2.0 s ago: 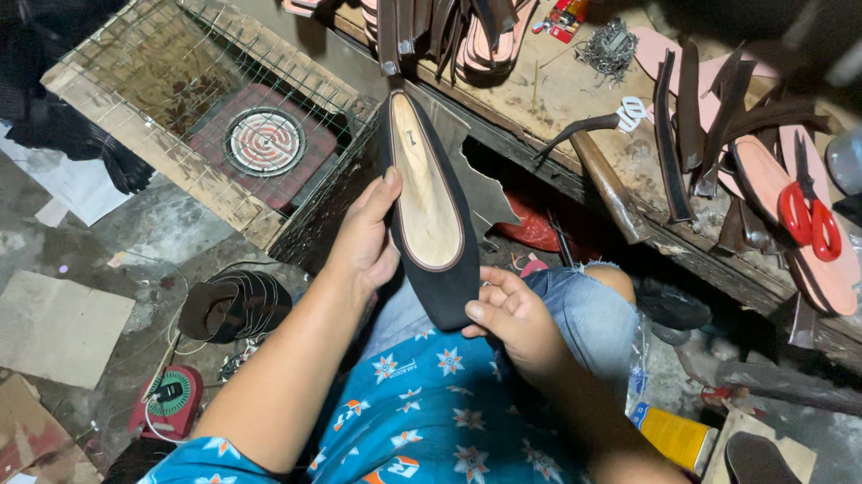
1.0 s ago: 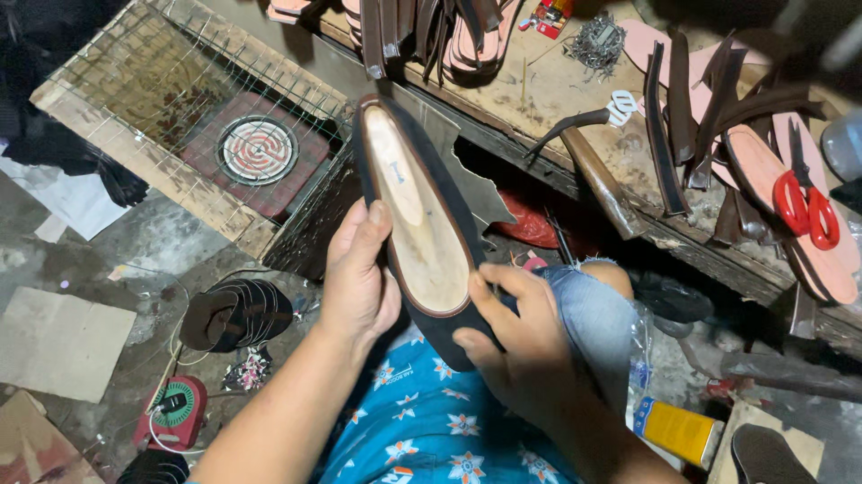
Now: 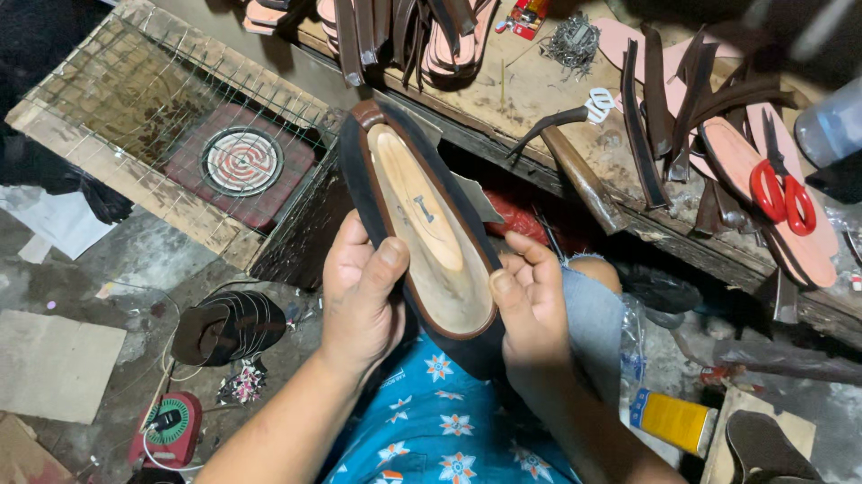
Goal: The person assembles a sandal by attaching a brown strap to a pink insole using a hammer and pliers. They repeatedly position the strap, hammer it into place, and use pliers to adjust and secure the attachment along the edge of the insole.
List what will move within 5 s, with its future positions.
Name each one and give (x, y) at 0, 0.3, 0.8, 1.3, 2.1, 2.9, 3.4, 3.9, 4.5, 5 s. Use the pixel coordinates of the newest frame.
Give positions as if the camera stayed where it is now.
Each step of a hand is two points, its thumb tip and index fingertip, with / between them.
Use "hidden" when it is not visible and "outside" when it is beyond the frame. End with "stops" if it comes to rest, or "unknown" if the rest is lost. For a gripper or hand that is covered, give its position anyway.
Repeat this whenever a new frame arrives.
black shoe upper with brown trim on a wooden last with pink insole: (428, 238) (417, 228) (428, 251) (392, 235) (394, 226) (386, 217) (410, 228) (414, 232) (402, 225) (410, 237)
left hand: (394, 246)/(401, 209) (375, 223)/(389, 191) (381, 222)/(411, 199) (352, 214)/(371, 197) (355, 209)/(365, 182) (349, 209)/(364, 186) (367, 207)/(384, 188) (360, 193)/(400, 186) (363, 200)/(379, 181) (359, 197)/(394, 184)
right hand: (497, 278)/(508, 236) (483, 306)/(499, 248) (477, 299)/(491, 253) (436, 330)/(448, 274) (428, 335)/(459, 260) (419, 348)/(444, 271) (428, 336)/(457, 264) (467, 334)/(472, 287) (435, 341)/(455, 273) (467, 339)/(467, 311)

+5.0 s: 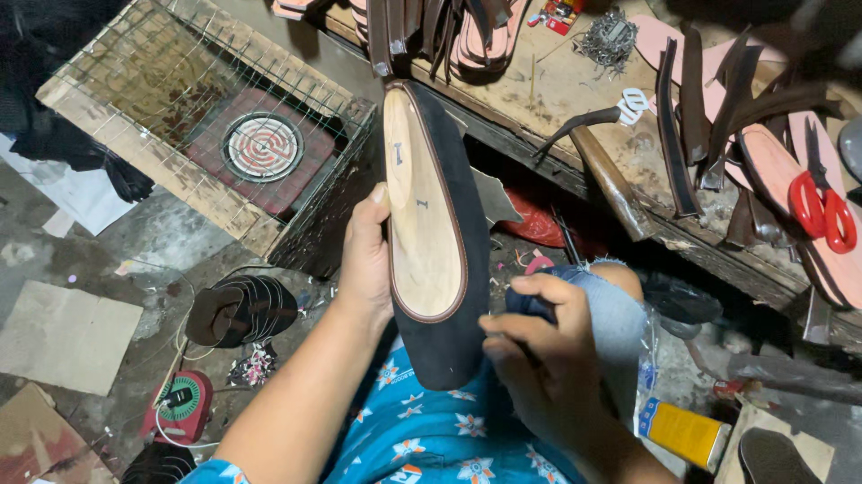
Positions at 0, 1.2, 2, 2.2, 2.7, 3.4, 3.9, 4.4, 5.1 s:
black shoe upper with brown trim on a wooden last with pink insole: (435, 235) (497, 265) (471, 309) (476, 313) (490, 318) (499, 325) (477, 279) (481, 291) (459, 276)
metal pincer pliers: hidden hidden hidden hidden hidden hidden hidden (646, 404) (520, 370)
left hand: (385, 192)/(421, 180) (471, 289)/(459, 249) (511, 302)/(505, 212) (513, 311)/(515, 219) (527, 324)/(529, 226) (527, 351)/(545, 254) (489, 325)/(500, 215) (488, 337)/(490, 237) (458, 329)/(474, 220)
right hand: (490, 344)/(492, 315) (543, 250)/(499, 229) (520, 284)/(516, 253) (530, 280)/(520, 261) (552, 279)/(549, 264) (558, 311)/(564, 306) (579, 373)/(597, 354) (596, 423)/(600, 396) (533, 393)/(480, 352)

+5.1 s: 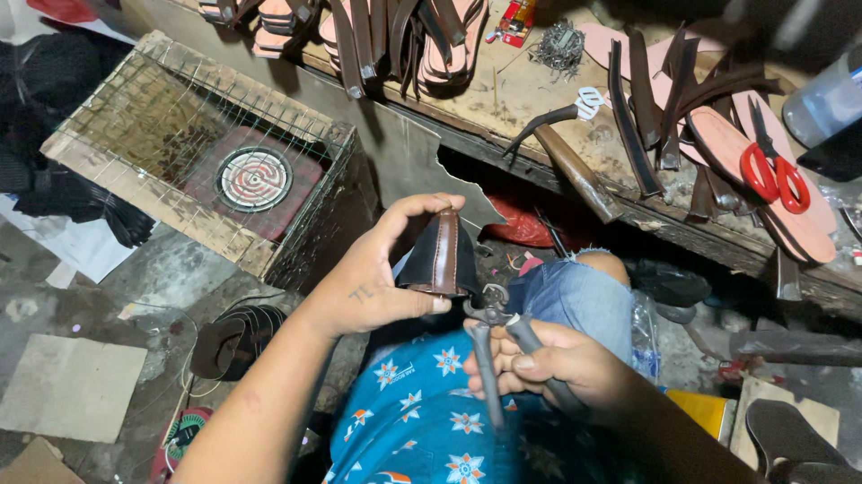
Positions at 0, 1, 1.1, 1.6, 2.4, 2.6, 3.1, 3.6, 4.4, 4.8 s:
black shoe upper with brown trim on a wooden last with pink insole: (439, 259) (475, 315) (483, 314) (455, 255) (496, 242) (521, 261) (521, 252) (567, 263) (527, 283) (530, 288)
metal pincer pliers: (509, 347) (534, 401) (540, 397) (505, 330) (541, 313) (564, 340) (552, 314) (587, 333) (608, 375) (620, 386)
left hand: (443, 309)/(447, 207) (481, 356)/(509, 269) (489, 356)/(516, 270) (468, 299)/(469, 203) (508, 286)/(519, 203) (519, 306)/(547, 231) (517, 278)/(542, 217) (590, 269)/(602, 226) (598, 308)/(602, 291) (588, 340)/(600, 313)
right hand: (522, 364)/(471, 337) (554, 433)/(523, 414) outside/(536, 429) (482, 343)/(482, 328) (538, 335)/(518, 310) (573, 351)/(535, 345) (541, 330)/(546, 301) (574, 323)/(562, 300) (611, 357)/(581, 352) (614, 368)/(581, 366)

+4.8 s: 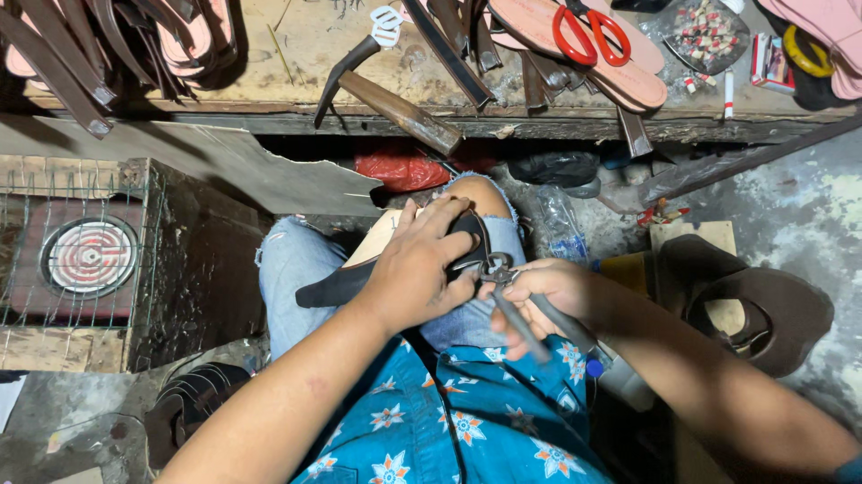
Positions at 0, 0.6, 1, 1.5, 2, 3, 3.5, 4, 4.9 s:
black shoe upper with brown trim on a wooden last with pink insole: (393, 255) (407, 262) (398, 261) (393, 265) (396, 272) (416, 252) (408, 251) (416, 254) (408, 301)
metal pincer pliers: (523, 304) (528, 337) (508, 332) (510, 323) (518, 332) (489, 314) (504, 308) (497, 323) (482, 323)
left hand: (469, 280)/(470, 249) (478, 285)/(487, 243) (461, 278)/(469, 240) (465, 285)/(472, 251) (467, 305)/(476, 269) (464, 253)/(483, 207) (467, 257)/(481, 211) (470, 264)/(482, 212) (428, 302)/(438, 221)
right hand: (509, 291)/(484, 300) (498, 333)/(496, 332) (493, 332)/(471, 316) (495, 316)/(476, 303) (498, 332)/(494, 331) (487, 307)/(455, 296) (491, 295)/(471, 295) (482, 313)/(466, 300) (487, 337)/(459, 309)

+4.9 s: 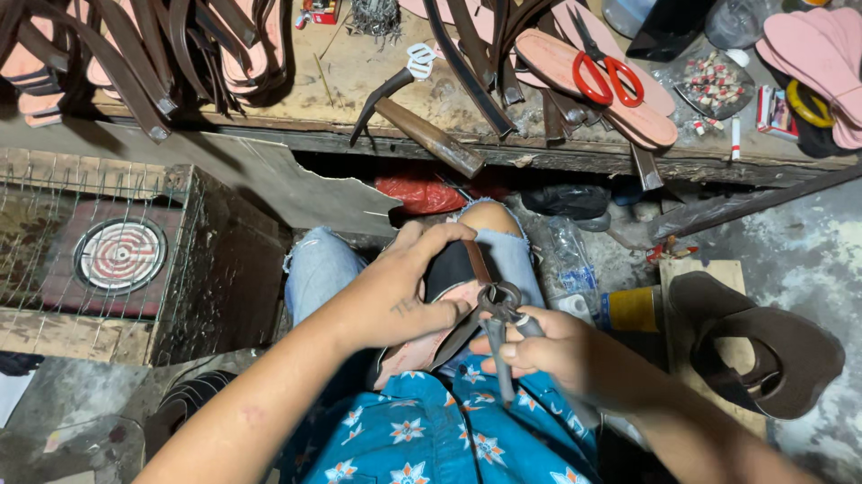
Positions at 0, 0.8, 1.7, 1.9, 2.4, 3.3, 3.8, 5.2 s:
black shoe upper with brown trim on a wooden last with pink insole: (438, 309) (422, 308) (458, 306) (442, 302) (434, 298) (401, 311) (365, 298) (333, 330)
metal pincer pliers: (508, 333) (482, 309) (536, 320) (521, 363) (523, 373) hidden hidden hidden
left hand: (457, 311)/(470, 236) (449, 295)/(450, 239) (496, 270)/(502, 250) (477, 252)/(478, 231) (420, 227)/(444, 207) (407, 327)/(404, 284) (373, 330)/(334, 290) (291, 284)/(312, 289)
right hand: (508, 350)/(480, 324) (461, 309)/(475, 294) (517, 321)/(507, 314) (515, 384)/(511, 336) (478, 293)/(467, 250) (440, 317)/(428, 251) (424, 323)/(407, 260) (386, 372)/(370, 293)

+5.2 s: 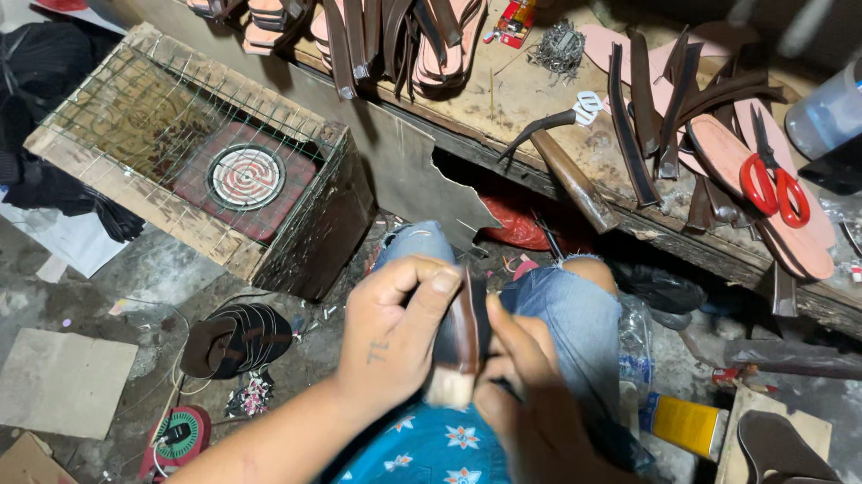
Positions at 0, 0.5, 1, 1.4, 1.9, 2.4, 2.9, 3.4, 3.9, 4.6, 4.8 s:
black shoe upper with brown trim on a wooden last with pink insole: (458, 333) (468, 402) (463, 420) (471, 381) (441, 326) (440, 397) (468, 308) (486, 309) (508, 309) (485, 283) (475, 273)
left hand: (447, 279)/(456, 290) (480, 412)/(482, 355) (464, 466)/(480, 391) (479, 413)/(478, 321) (382, 285)/(407, 286) (464, 284)/(456, 335) (473, 327)/(485, 241) (509, 339)/(499, 252) (527, 324)/(515, 266) (446, 251)/(418, 223) (465, 253)/(423, 204)
right hand: (486, 391)/(495, 312) (523, 389)/(507, 373) (527, 410)/(521, 392) (535, 350)/(524, 357) (514, 345)/(494, 343) (456, 451)/(476, 363) (490, 326)/(507, 272) (528, 323)/(525, 277) (533, 305)/(529, 262) (548, 294)/(551, 270) (543, 285)/(531, 275)

